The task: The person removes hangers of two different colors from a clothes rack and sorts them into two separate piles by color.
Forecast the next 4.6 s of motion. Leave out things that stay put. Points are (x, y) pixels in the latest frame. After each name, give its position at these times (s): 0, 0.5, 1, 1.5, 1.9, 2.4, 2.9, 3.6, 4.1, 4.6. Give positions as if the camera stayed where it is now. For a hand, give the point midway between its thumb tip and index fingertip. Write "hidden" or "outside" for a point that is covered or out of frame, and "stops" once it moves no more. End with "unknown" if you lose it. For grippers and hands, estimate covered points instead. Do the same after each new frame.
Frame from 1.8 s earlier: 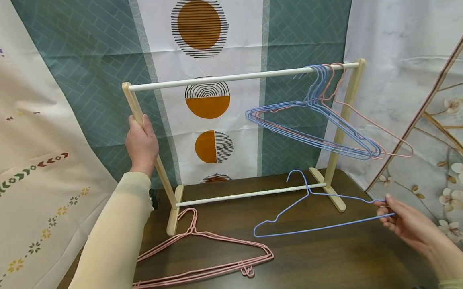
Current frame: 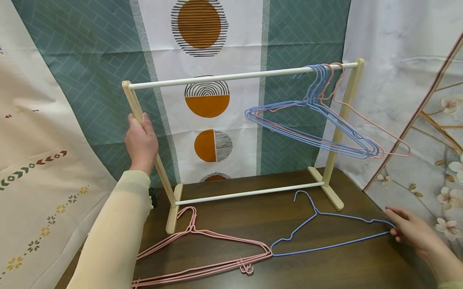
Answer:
blue wire hanger: (309, 127) (309, 127) (309, 127) (309, 127) (306, 128) (305, 130) (311, 128) (314, 120) (305, 139) (306, 166)
right hand: (378, 211) (372, 187) (373, 161) (371, 151) (361, 152) (355, 150) (365, 145) (378, 135) (377, 144) (378, 160)

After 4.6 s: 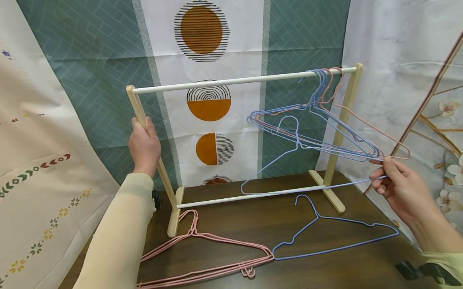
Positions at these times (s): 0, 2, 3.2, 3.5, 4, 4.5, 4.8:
blue wire hanger: (307, 169) (326, 229) (328, 233) stops
right hand: (377, 163) (380, 206) (382, 212) (375, 206) (371, 180) (367, 162) (366, 155)

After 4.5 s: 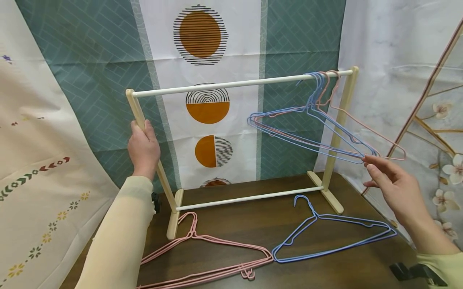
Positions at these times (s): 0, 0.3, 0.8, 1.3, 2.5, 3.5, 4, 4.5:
blue wire hanger: (307, 134) (307, 134) (307, 132) (306, 133) (303, 137) (305, 130) (304, 150) (305, 168)
right hand: (364, 162) (362, 156) (361, 151) (357, 151) (344, 154) (354, 151) (359, 160) (365, 174)

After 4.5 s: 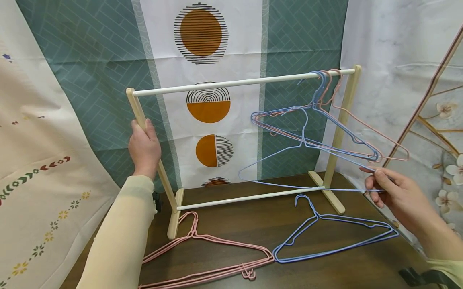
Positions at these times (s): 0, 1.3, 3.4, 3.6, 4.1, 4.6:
blue wire hanger: (307, 168) (326, 227) (327, 234) stops
right hand: (368, 175) (381, 203) (376, 211) (376, 205) (374, 178) (379, 160)

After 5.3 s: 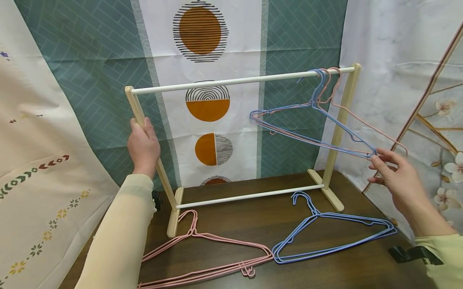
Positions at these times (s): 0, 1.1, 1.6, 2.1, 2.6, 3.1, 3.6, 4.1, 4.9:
blue wire hanger: (313, 130) (310, 130) (312, 129) (312, 124) (311, 120) (303, 143) (302, 171) (308, 197) (321, 217)
left hand: (141, 119) (143, 123) (151, 121) stops
right hand: (371, 155) (370, 151) (378, 142) (376, 139) (380, 136) (377, 145) (376, 163) (377, 177) (381, 193)

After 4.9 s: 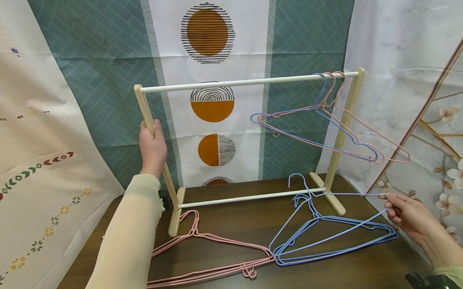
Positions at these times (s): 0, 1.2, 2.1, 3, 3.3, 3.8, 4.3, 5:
blue wire hanger: (323, 220) (328, 230) stops
right hand: (384, 197) (380, 212) (377, 171) (374, 154) (370, 152) (366, 151) (363, 151) (369, 147)

